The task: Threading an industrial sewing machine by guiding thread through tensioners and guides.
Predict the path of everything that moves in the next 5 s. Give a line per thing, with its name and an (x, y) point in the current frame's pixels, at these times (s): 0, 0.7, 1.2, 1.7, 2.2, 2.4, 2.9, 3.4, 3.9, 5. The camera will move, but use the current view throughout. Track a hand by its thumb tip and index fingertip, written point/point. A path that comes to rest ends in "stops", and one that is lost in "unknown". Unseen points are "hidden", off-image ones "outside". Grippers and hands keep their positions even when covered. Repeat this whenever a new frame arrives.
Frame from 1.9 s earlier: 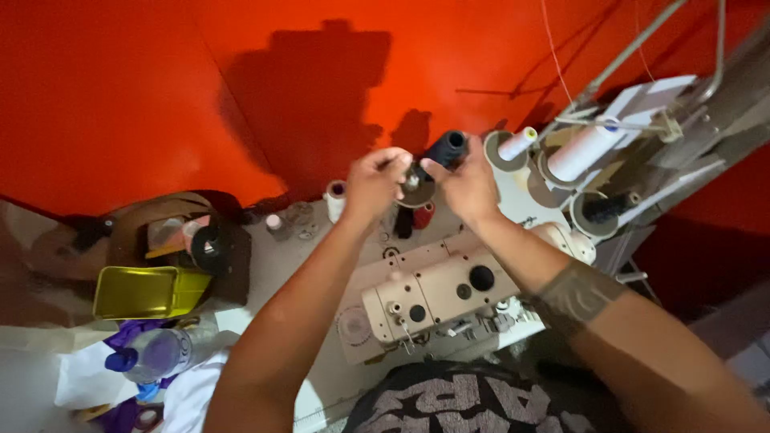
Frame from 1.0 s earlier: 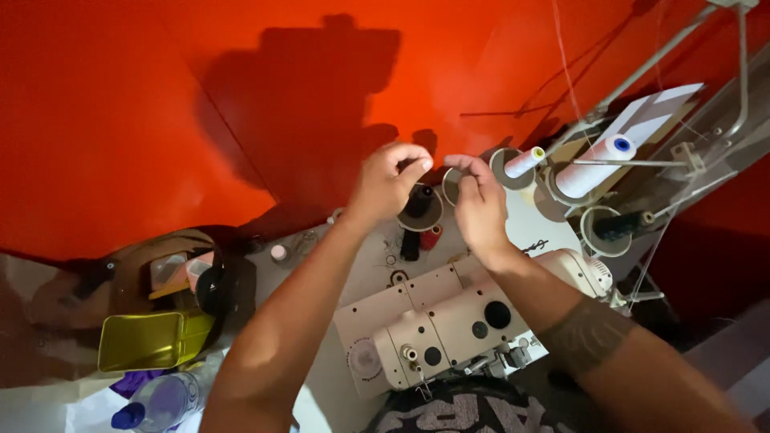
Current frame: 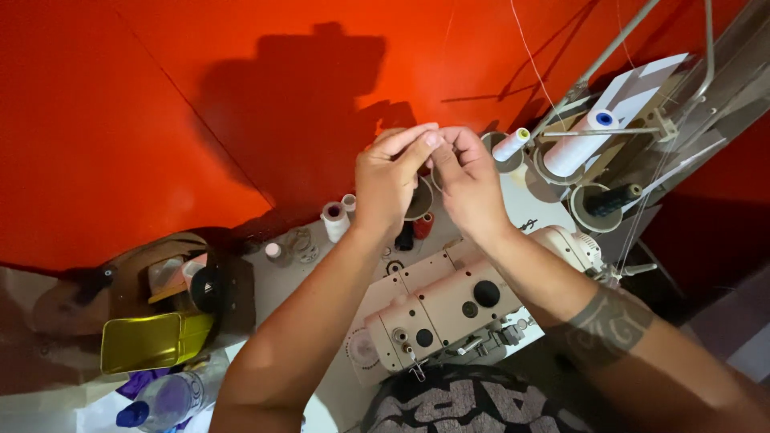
white thread strand: (448, 48) (438, 92) (451, 116) (446, 116) (443, 115) (445, 113) (463, 97) (457, 92) (451, 77) (456, 104)
left hand: (435, 136)/(428, 121) (416, 150)/(419, 148) (452, 197)/(441, 198) (448, 198)/(429, 201) (441, 189)/(434, 197) (456, 192)/(460, 189) (484, 179)/(483, 183) (480, 159)/(488, 151) (473, 152)/(475, 155) (454, 154)/(461, 153)
right hand: (434, 137)/(423, 142) (479, 123)/(412, 155) (494, 127)/(431, 171) (488, 129)/(433, 175) (502, 125)/(451, 153) (488, 206)/(491, 163) (501, 188)/(483, 168) (519, 141)/(516, 145) (551, 131)/(540, 126) (459, 136)/(447, 147)

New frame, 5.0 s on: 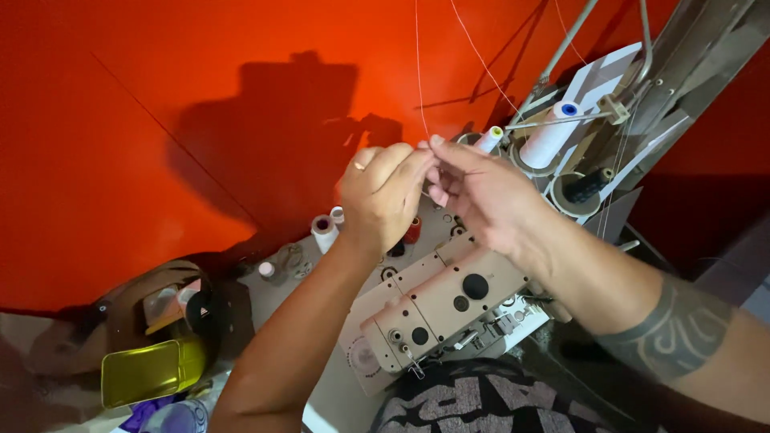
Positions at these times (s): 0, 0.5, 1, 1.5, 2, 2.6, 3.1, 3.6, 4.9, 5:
white thread strand: (422, 108) (426, 81) (421, 38) (419, 33) (415, 35) (414, 50) (405, 51) (407, 49) (410, 55) (409, 56)
left hand: (426, 155)/(432, 153) (428, 129)/(431, 121) (434, 93)/(452, 76) (438, 81)/(435, 95) (433, 90)/(434, 103) (443, 125)/(438, 111) (421, 101)/(413, 114) (423, 100)/(422, 112) (416, 112)/(414, 123) (416, 113)/(417, 120)
right hand: (429, 138)/(420, 150) (444, 141)/(457, 141) (451, 104)/(459, 104) (452, 90)/(457, 89) (444, 96)/(462, 80) (435, 104)/(464, 96) (458, 120)/(471, 100) (432, 129)/(435, 99) (482, 128)/(474, 95) (467, 133)/(475, 128)

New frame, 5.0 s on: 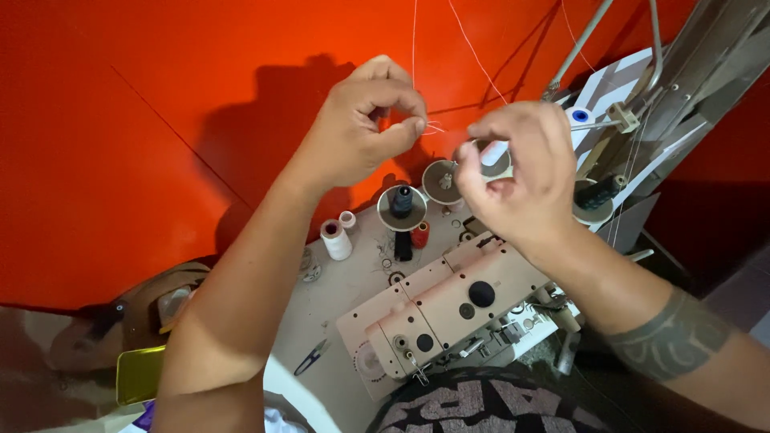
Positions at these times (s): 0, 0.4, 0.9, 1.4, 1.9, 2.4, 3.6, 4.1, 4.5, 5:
white thread strand: (414, 66) (427, 85) (437, 87) (420, 70) (442, 129) (429, 102) (426, 101) (438, 55) (416, 21) (418, 45)
left hand: (420, 122)/(421, 128) (427, 116)/(424, 99) (402, 143)/(405, 141) (386, 152)/(399, 150) (412, 157)/(421, 130) (435, 167)/(446, 160) (418, 164)/(431, 155) (461, 191)/(477, 176) (309, 65)/(323, 58) (396, 112)/(379, 104)
right hand: (471, 142)/(479, 136) (450, 124)/(450, 125) (474, 82)/(474, 90) (453, 67)/(455, 74) (447, 202)/(445, 204) (444, 203)/(441, 204) (447, 201)/(439, 205) (474, 194)/(469, 193) (469, 233)/(466, 209) (469, 219)/(496, 228)

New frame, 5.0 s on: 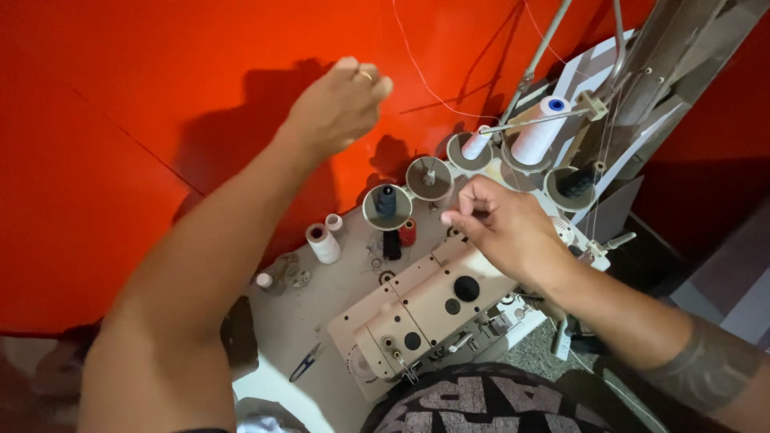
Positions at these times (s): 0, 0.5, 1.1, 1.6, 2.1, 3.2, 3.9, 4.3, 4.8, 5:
white thread strand: (373, 45) (375, 71) (385, 79) (375, 71) (378, 77) (396, 101) (384, 84) (403, 82) (370, 38) (371, 38)
left hand: (368, 112)/(350, 105) (412, 130)/(419, 127) (422, 136)/(426, 144) (408, 134)/(396, 149) (413, 143)/(406, 158) (413, 170)/(419, 174) (398, 165)/(408, 155) (403, 156)/(416, 142) (387, 87)/(395, 103) (393, 90)/(401, 103)
right hand: (444, 215)/(471, 223) (451, 161)/(479, 175) (442, 140)/(459, 127) (468, 108)/(479, 78) (419, 152)/(430, 146) (416, 155)/(418, 154) (402, 136)/(385, 151) (423, 155)/(438, 159) (437, 77)/(429, 92) (415, 86)/(418, 90)

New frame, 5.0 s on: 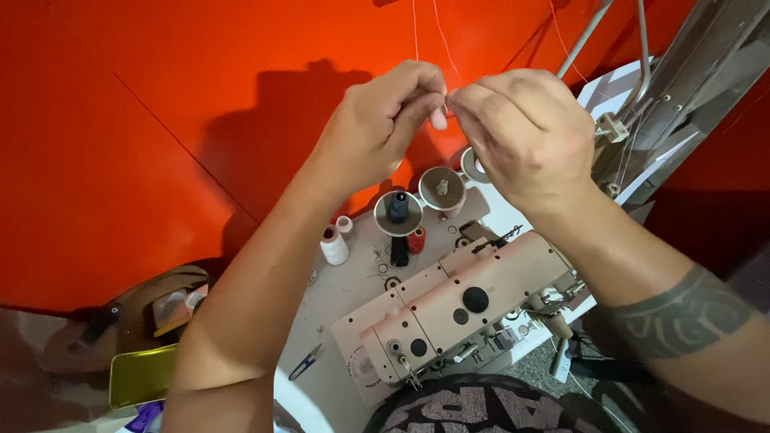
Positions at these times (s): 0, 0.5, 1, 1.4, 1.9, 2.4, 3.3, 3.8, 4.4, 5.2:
white thread strand: (416, 46) (414, 54) (412, 69) (408, 58) (410, 61) (414, 61) (432, 92) (427, 133) (452, 39) hidden
left hand: (433, 97)/(439, 110) (440, 103)/(439, 107) (436, 111)/(438, 111) (423, 107)/(426, 120) (428, 105)/(425, 123) (433, 107)/(431, 125) (416, 112)/(466, 133) (397, 153)/(425, 172) (416, 190)/(414, 206) (331, 183)/(332, 178)
right hand: (454, 95)/(457, 98) (436, 106)/(456, 106) (448, 107)/(479, 95) (441, 119)/(469, 104) (475, 109)/(457, 111) (439, 115)/(453, 104) (455, 163)/(459, 165) (468, 194)/(471, 195) (477, 42)/(471, 69) (513, 244)/(483, 190)

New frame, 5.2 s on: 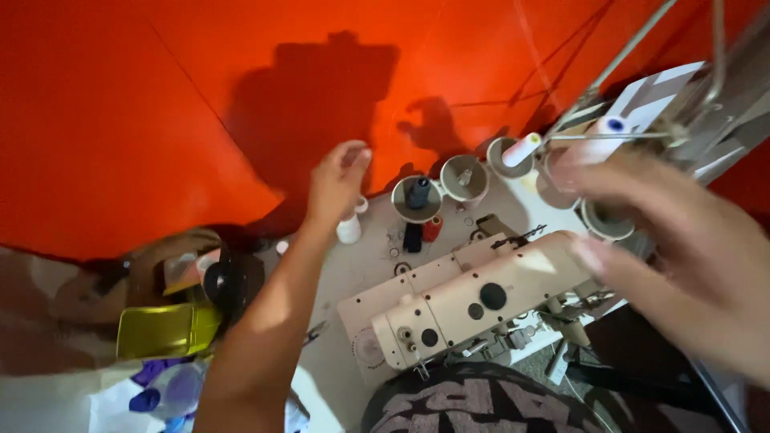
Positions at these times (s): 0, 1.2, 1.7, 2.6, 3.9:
black thread cone: (413, 237) (398, 232) (477, 327) outside hidden
left hand: (366, 152)/(367, 147) (370, 225)/(371, 246) (396, 274)/(425, 266) (749, 359)/(741, 343) unknown
right hand: (580, 246)/(551, 181) (614, 420)/(597, 407) (480, 336)/(489, 278) outside outside

